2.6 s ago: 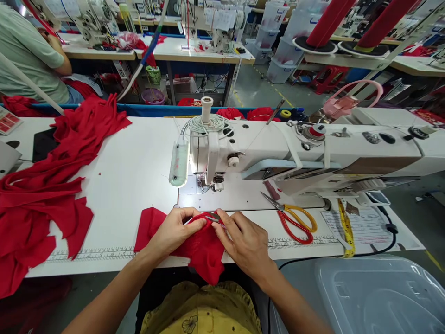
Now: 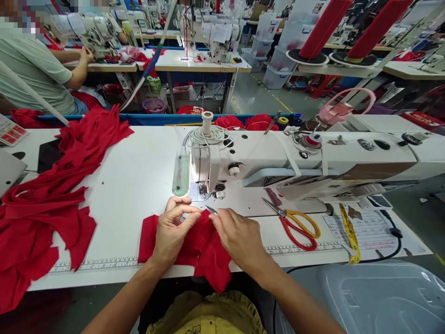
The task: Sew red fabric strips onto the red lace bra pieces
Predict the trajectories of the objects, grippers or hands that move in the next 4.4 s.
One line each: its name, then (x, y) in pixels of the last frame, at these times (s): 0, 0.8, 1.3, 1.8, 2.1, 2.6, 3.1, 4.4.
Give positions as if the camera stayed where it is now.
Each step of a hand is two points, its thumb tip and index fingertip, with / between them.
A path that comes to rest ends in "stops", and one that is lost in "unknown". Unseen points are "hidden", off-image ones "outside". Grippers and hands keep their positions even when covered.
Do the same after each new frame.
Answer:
pink thread snips: (212, 212) (219, 219) (216, 216) (217, 221) (220, 222) (219, 218) (220, 219) (221, 224)
left hand: (198, 211)/(199, 213) (202, 219)/(203, 219) (204, 223)/(210, 218) (200, 220)/(206, 222) (199, 220)/(200, 231) (202, 225)/(201, 236) (200, 229)/(201, 236) (203, 223)/(200, 235)
right hand: (216, 216)/(218, 221) (206, 224)/(211, 228) (210, 227)/(216, 228) (205, 221)/(214, 230) (210, 222)/(217, 231) (206, 225)/(213, 229) (207, 226)/(214, 229) (208, 230)/(212, 224)

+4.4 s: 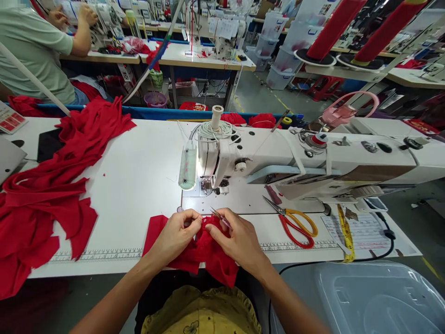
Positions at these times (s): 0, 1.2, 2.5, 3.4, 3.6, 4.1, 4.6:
pink thread snips: (222, 219) (211, 223) (211, 223) (220, 221) stops
left hand: (205, 217)/(202, 229) (205, 219)/(202, 230) (206, 219)/(202, 230) (206, 222)/(206, 230) (201, 220)/(206, 218) (199, 219)/(205, 223) (200, 217)/(202, 221)
right hand: (210, 224)/(213, 219) (210, 226)/(214, 219) (210, 227)/(213, 220) (210, 222)/(213, 231) stops

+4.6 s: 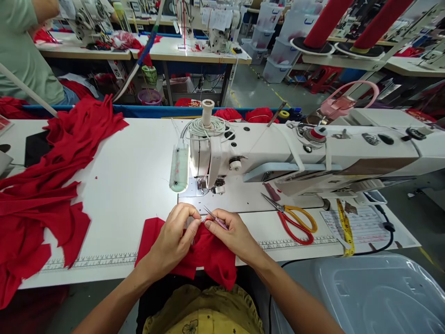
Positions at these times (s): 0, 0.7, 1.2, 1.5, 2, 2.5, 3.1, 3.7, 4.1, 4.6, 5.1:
red lace bra piece: (200, 248) (161, 256) (160, 232) (160, 231) (160, 233) (164, 242) (173, 240) (185, 239) (185, 238) (188, 238) (191, 242)
pink thread snips: (217, 220) (200, 228) (227, 202) (238, 199) stops
left hand: (196, 218)/(198, 223) (163, 217)/(168, 222) (174, 212)/(179, 200) (174, 216)/(180, 203) (162, 204)/(159, 215) (174, 218)/(163, 221) (181, 225)/(173, 221) (185, 216)/(174, 224) (188, 215)/(184, 221) (189, 219)/(185, 221) (198, 239)/(201, 226)
right hand: (205, 221)/(209, 229) (183, 230)/(189, 235) (225, 205)/(227, 201) (209, 213)/(204, 205) (178, 216)/(174, 222) (178, 223)/(189, 232) (181, 223)/(193, 233) (197, 223)/(199, 205) (195, 218)/(199, 226) (197, 217)/(200, 224) (197, 217)/(195, 216)

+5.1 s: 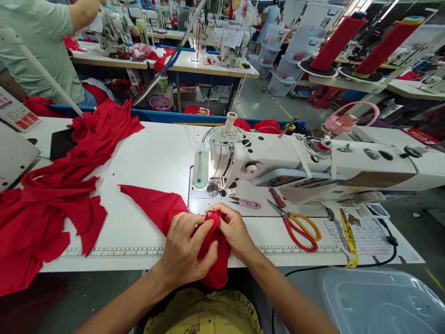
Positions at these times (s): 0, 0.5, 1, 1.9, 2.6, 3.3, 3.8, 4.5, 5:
red lace bra piece: (204, 238) (201, 238) (204, 238) (205, 238) (200, 232) (196, 235) (195, 234) (201, 238) (196, 236)
left hand: (211, 235)/(215, 223) (199, 215)/(207, 215) (199, 219)/(202, 221) (197, 222)/(204, 226) (204, 231)/(204, 220) (198, 216)/(195, 221) (203, 212)/(200, 219) (192, 225)/(204, 224) (199, 237)/(204, 231)
right hand: (210, 215)/(207, 215) (208, 222)/(202, 221) (209, 222)/(201, 222) (208, 222)/(201, 222) (210, 217)/(204, 218) (206, 219)/(207, 228) (204, 218)/(203, 221) stops

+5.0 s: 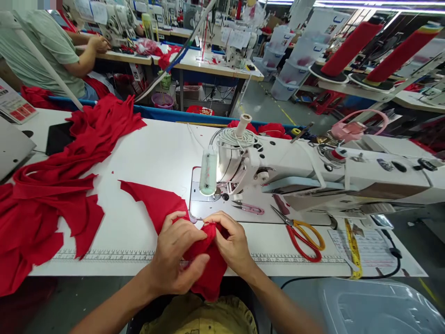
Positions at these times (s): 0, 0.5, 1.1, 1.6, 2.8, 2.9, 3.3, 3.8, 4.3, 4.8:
red lace bra piece: (199, 243) (198, 245) (199, 246) (197, 245) (214, 241) (213, 234) (213, 226) stops
small sewing awl: (281, 204) (281, 204) (281, 204) (281, 204) (281, 204) (281, 204) (281, 204) (281, 204) (252, 211) (222, 218)
left hand: (202, 244)/(208, 239) (202, 225)/(206, 228) (204, 226)/(206, 231) (203, 225)/(205, 232) (168, 208)/(161, 218) (170, 199)/(171, 196) (207, 243)/(214, 229) (202, 231)/(210, 215) (202, 230)/(211, 216) (202, 231)/(211, 220)
right hand: (212, 226)/(204, 226) (214, 229)/(208, 225) (214, 230)/(207, 227) (213, 228)/(205, 229) (276, 222)/(259, 214) (265, 218)/(250, 204) (228, 233)/(220, 221) (221, 224)/(212, 212) (280, 200)/(279, 204) (242, 228)/(224, 215)

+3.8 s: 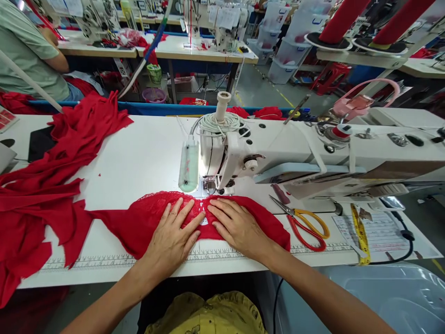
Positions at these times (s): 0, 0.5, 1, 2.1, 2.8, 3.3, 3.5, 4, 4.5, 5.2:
small sewing awl: (280, 193) (249, 204) (216, 215) (218, 213) (219, 215) (219, 215) (219, 216) (219, 215) (216, 212) (219, 211)
right hand: (215, 221)/(206, 208) (278, 190)/(278, 194) (237, 224)/(217, 211) (226, 218)/(212, 207) (225, 218)/(214, 208) (225, 219)/(212, 207) (228, 222)/(212, 209) (227, 221)/(213, 207) (219, 217)/(208, 205) (226, 215)/(212, 204)

